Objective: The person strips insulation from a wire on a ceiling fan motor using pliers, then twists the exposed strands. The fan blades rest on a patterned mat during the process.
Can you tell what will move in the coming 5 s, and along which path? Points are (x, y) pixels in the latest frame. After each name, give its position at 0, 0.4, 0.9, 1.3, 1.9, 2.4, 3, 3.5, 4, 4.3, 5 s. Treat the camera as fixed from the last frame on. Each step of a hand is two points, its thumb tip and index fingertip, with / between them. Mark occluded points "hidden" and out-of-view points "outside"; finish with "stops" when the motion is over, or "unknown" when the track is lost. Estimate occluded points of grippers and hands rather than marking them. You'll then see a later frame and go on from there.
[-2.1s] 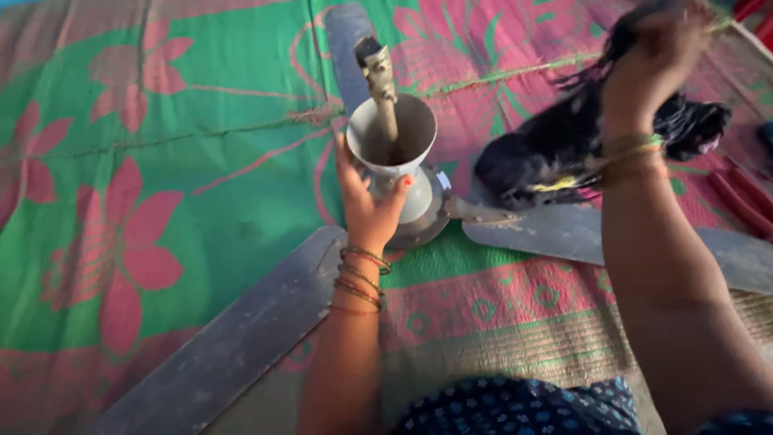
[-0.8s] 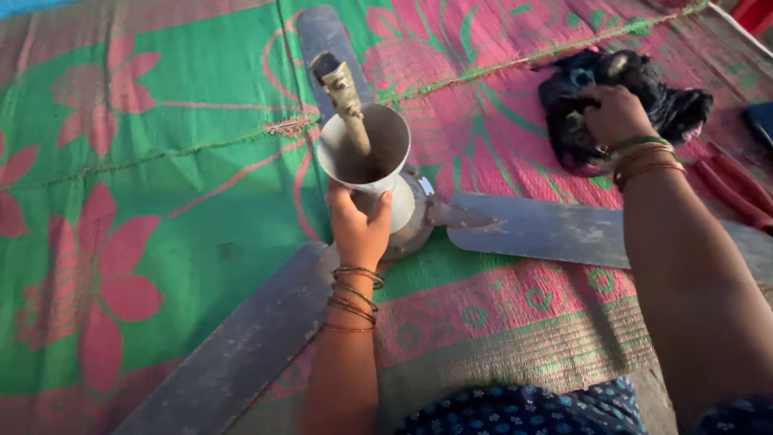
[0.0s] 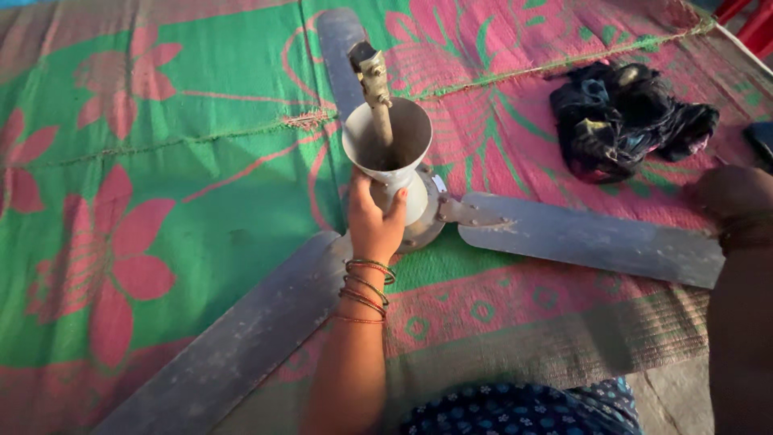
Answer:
red-handled pliers: (698, 193) (665, 201) (591, 219) (462, 249) (447, 254) (501, 193) (484, 144) (454, 136) (449, 134) (440, 135) (431, 139)
left hand: (404, 190)/(367, 157) (405, 191)/(368, 158) (466, 220)/(463, 194) (401, 198)/(424, 172) (436, 192)/(452, 174) (353, 72)/(332, 26) (380, 80)/(370, 48) stops
right hand: (688, 180)/(700, 167) (705, 155)/(727, 140) unknown

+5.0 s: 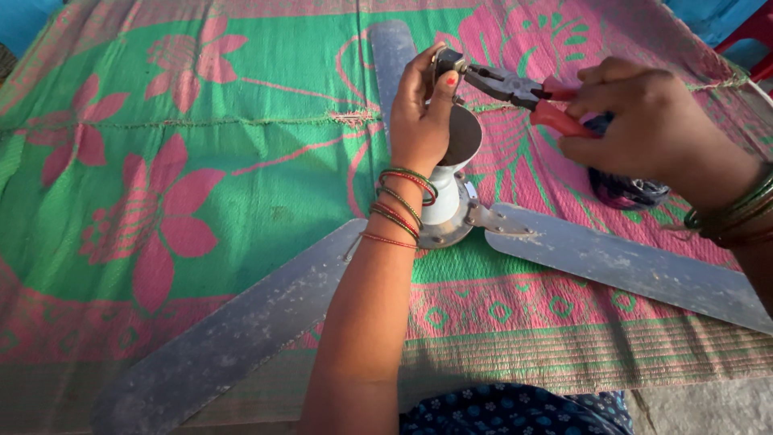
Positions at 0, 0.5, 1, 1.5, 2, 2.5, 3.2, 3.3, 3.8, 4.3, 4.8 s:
red-handled pliers: (543, 100) (531, 119) (544, 100) (541, 99) (541, 99) (539, 99) (540, 100) (540, 99) (550, 90) (560, 84) (581, 102)
right hand: (566, 144)/(572, 110) (555, 161)/(558, 135) (567, 157)/(571, 118) (562, 154)/(573, 119) (563, 154)/(574, 121) (558, 157)/(571, 124) (562, 154)/(576, 124) (563, 152)/(576, 125) (570, 115)/(588, 112) (600, 91)/(607, 99) (585, 141)/(580, 142)

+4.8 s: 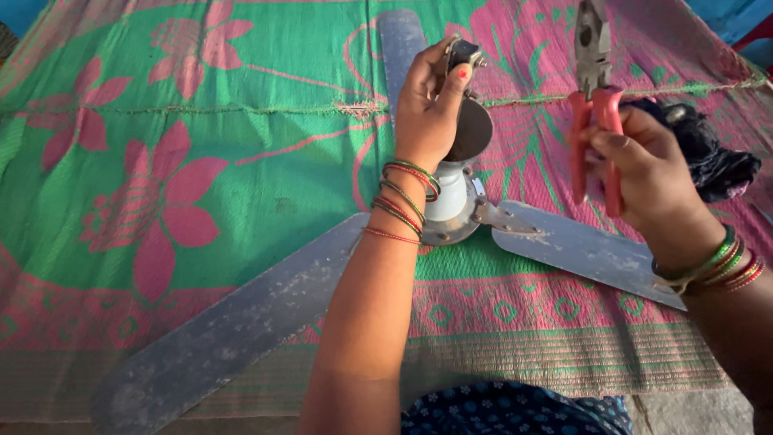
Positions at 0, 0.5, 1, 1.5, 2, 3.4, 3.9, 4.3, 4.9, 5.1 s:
red-handled pliers: (594, 99) (562, 132) (551, 111) (548, 106) (550, 102) (550, 99) (557, 88) (569, 84) (554, 109) (550, 109)
right hand: (597, 140)/(592, 140) (567, 182)/(567, 145) (562, 155)/(569, 127) (562, 149)/(569, 127) (564, 152)/(572, 122) (568, 147)/(581, 124) (577, 114)/(600, 115) (582, 107)/(597, 102) (566, 174)/(580, 139) (565, 175)/(579, 138)

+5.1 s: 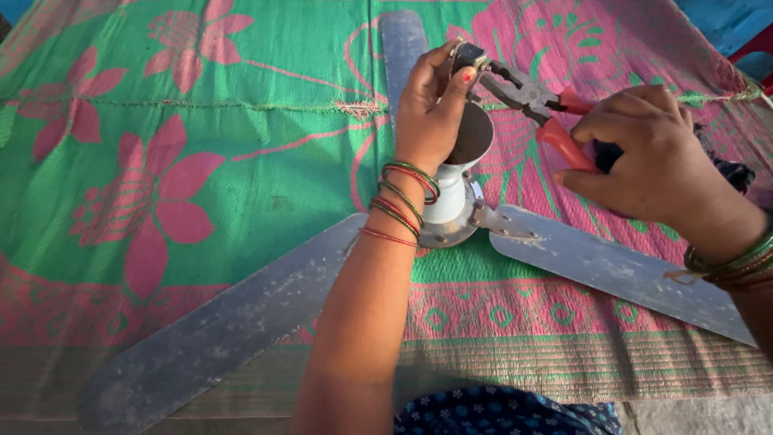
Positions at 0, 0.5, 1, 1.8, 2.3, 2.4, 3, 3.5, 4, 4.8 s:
red-handled pliers: (556, 115) (553, 110) (556, 104) (563, 93) (556, 120) (554, 119) (551, 114) (551, 112) (555, 102) (567, 93)
right hand: (568, 181)/(584, 144) (569, 178)/(584, 143) (573, 167)/(589, 133) (571, 124)/(592, 120) (567, 180)/(586, 155) (564, 180)/(583, 153) (563, 181)/(582, 146) (563, 175)/(580, 143) (569, 150)/(589, 133) (567, 145)/(592, 126)

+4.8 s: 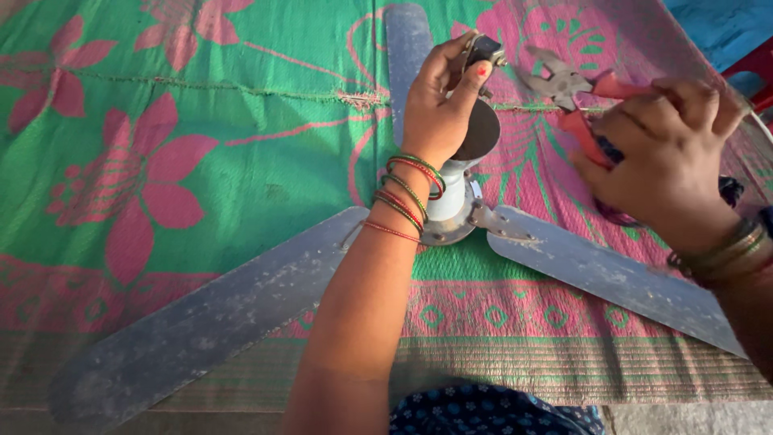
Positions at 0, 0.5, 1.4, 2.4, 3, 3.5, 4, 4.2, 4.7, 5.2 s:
red-handled pliers: (581, 99) (525, 180) (636, 151) (568, 108) (571, 107) (585, 95) (582, 101) (575, 108) (569, 112) (568, 114)
right hand: (577, 150)/(604, 133) (569, 200)/(573, 176) (652, 200)/(630, 197) (562, 159)/(580, 130) (570, 157)/(590, 136) (608, 127)/(619, 129) (588, 148)/(602, 139) (578, 155)/(593, 138) (573, 167)/(592, 136) (572, 168)/(589, 143)

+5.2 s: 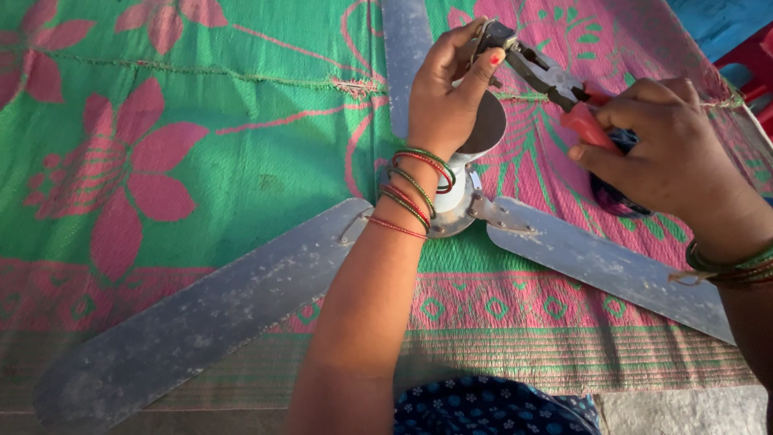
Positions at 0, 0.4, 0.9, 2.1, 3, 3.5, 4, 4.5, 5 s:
red-handled pliers: (576, 104) (582, 92) (600, 79) (574, 103) (587, 90) (592, 83) (581, 101) (582, 98) (576, 105)
right hand: (578, 161)/(596, 135) (590, 148)/(610, 127) (610, 111)/(627, 99) (579, 163)/(599, 134) (602, 145)/(617, 130) (611, 117)/(622, 108) (576, 157)/(599, 134) (582, 153)/(603, 131) (574, 163)/(598, 132)

